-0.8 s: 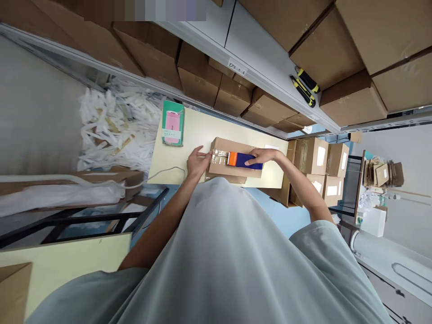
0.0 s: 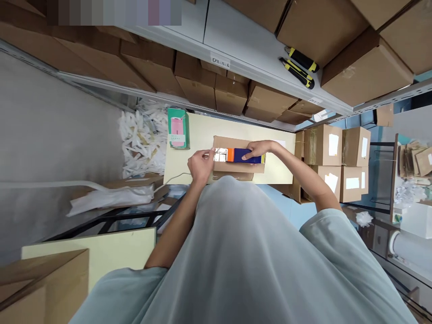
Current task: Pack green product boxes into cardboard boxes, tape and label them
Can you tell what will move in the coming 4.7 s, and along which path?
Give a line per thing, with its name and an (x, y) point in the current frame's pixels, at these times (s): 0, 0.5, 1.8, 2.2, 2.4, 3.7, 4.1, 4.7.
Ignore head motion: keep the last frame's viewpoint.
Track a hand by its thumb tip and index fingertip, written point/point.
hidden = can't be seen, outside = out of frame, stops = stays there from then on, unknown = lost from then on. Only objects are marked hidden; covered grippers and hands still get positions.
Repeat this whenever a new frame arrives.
orange and blue tape dispenser: (244, 156) (243, 156) (278, 165) (279, 161) (281, 151) (248, 34) stops
right hand: (239, 165)/(251, 163) (235, 165)/(244, 162) (276, 170)/(280, 170) (279, 165)/(280, 166) (284, 155)/(284, 155) (265, 153)/(273, 146) (257, 156)/(264, 151) (262, 157)/(266, 152)

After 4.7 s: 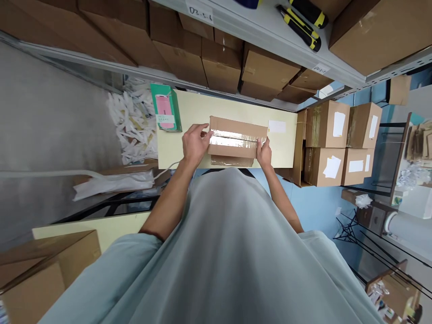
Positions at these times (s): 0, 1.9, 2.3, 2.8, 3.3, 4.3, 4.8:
small cardboard shipping box: (236, 141) (228, 130) (229, 123) (233, 124) (230, 122) (224, 122) (225, 125)
left hand: (211, 132)/(210, 124) (197, 138)/(193, 129) (195, 124)/(186, 117) (206, 137)/(197, 122) (212, 140)/(214, 143) (182, 130)/(176, 110) (177, 113)/(165, 99)
right hand: (259, 139)/(264, 134) (258, 137)/(255, 140) (262, 133)/(260, 129) (273, 142)/(273, 135) (250, 120)/(244, 109) (255, 119)/(247, 108) (263, 137)/(268, 130)

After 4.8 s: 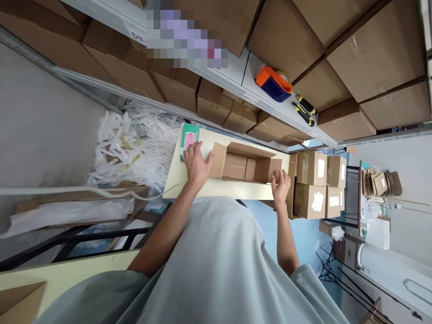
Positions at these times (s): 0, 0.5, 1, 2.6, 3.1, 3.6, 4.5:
small cardboard shipping box: (244, 164) (241, 168) (179, 234) outside outside outside outside
left hand: (211, 153)/(202, 141) (210, 184)/(203, 174) (142, 290)/(127, 290) outside outside unknown
right hand: (274, 176)/(276, 170) (275, 173)/(276, 165) (225, 198)/(222, 187) unknown

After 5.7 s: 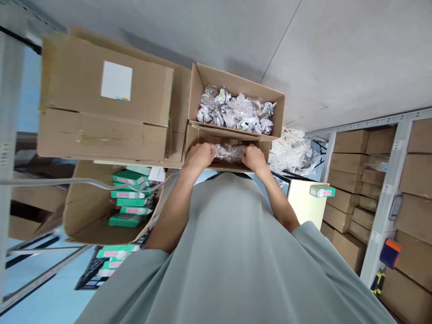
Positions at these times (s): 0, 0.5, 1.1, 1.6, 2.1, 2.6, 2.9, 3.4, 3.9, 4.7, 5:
small cardboard shipping box: (227, 150) (227, 150) (232, 148) (232, 152) (228, 152) (228, 152) (228, 152) (229, 152) (260, 175) (316, 236) (320, 238)
clear bubble wrap piece: (229, 153) (227, 144) (231, 154) (231, 154) (231, 154) (231, 154) (231, 154) (231, 154) (264, 176) (326, 244) (326, 241)
clear bubble wrap piece: (240, 110) (240, 110) (234, 111) (257, 103) (248, 136) (227, 156) (229, 151) (227, 151) (257, 171) (310, 228) (314, 229)
left hand: (213, 150)/(214, 152) (212, 142)/(207, 144) (218, 127)/(217, 124) (218, 137)/(218, 129) (240, 151)/(234, 131) (212, 149)/(209, 147) (210, 145)/(213, 143) (196, 153)/(188, 137) (229, 162)/(230, 150) (317, 219)/(319, 213) (324, 220)/(324, 215)
right hand: (244, 155)/(243, 156) (242, 151)/(246, 153) (244, 112)/(239, 107) (259, 107)/(257, 99) (256, 141)/(261, 133) (250, 161)/(243, 163) (250, 158)/(247, 154) (267, 160)/(270, 156) (287, 199)/(284, 201) (318, 261)/(310, 260) (323, 263)/(315, 261)

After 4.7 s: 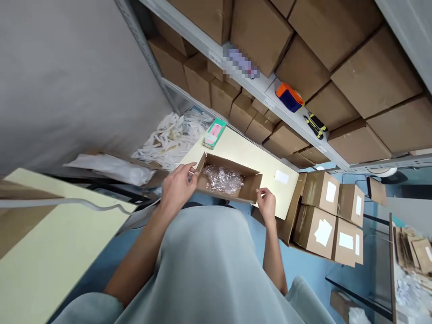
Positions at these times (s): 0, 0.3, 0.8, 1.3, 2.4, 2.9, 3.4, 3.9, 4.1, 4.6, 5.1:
small cardboard shipping box: (227, 179) (241, 170) (240, 167) (240, 167) (240, 167) (242, 167) (240, 171) (100, 222) outside outside outside
green product box with pink picture: (215, 133) (215, 133) (214, 131) hidden (240, 168) (241, 163) (239, 169) (99, 219) outside outside outside
clear bubble wrap piece: (223, 181) (239, 169) (234, 166) (234, 166) hidden hidden hidden hidden hidden hidden hidden
clear bubble wrap piece: (224, 178) (237, 169) (236, 172) (236, 172) (236, 172) (236, 172) (235, 181) (113, 232) (5, 297) outside outside
left hand: (195, 174)/(196, 165) (214, 161)/(215, 153) (217, 141)/(204, 134) unknown
right hand: (257, 189)/(257, 194) (267, 180)/(266, 185) (271, 176)/(270, 181) (267, 187)/(266, 192) (253, 178)/(253, 170) (268, 184)/(267, 188) (263, 187)/(262, 191) (165, 208)/(173, 211) (75, 237)/(97, 235) outside outside

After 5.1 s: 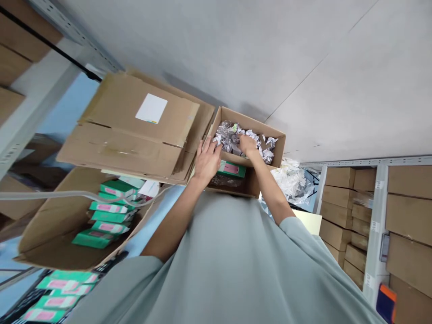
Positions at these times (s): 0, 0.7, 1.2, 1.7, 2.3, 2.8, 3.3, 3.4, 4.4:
small cardboard shipping box: (234, 176) (233, 177) (235, 176) (232, 177) (236, 176) (233, 175) (232, 177) (232, 175) (300, 250)
green product box with pink picture: (232, 168) (232, 168) (232, 168) (232, 168) (232, 168) (232, 168) (232, 168) (229, 169) (301, 246)
crumpled white paper ball: (242, 137) (247, 164) (242, 168) hidden hidden hidden (241, 170) (241, 169) (303, 250)
whitish plastic wrap piece: hidden hidden hidden (228, 141) (247, 146) (229, 169) (227, 178) (228, 179) (296, 255)
left hand: (218, 157)/(224, 146) (219, 158)/(225, 146) (219, 159)/(225, 146) (217, 157)/(224, 146) (218, 159)/(225, 145) (218, 157)/(225, 146) (205, 170)/(199, 152) (204, 174)/(196, 162) (293, 231)/(290, 228)
right hand: (240, 144)/(238, 139) (248, 171)/(248, 166) (245, 165)/(244, 159) (222, 136)/(224, 133) (254, 140)/(253, 138) (240, 172)/(238, 172) (262, 184)/(265, 183) (260, 188)/(263, 188) (303, 281)/(298, 281)

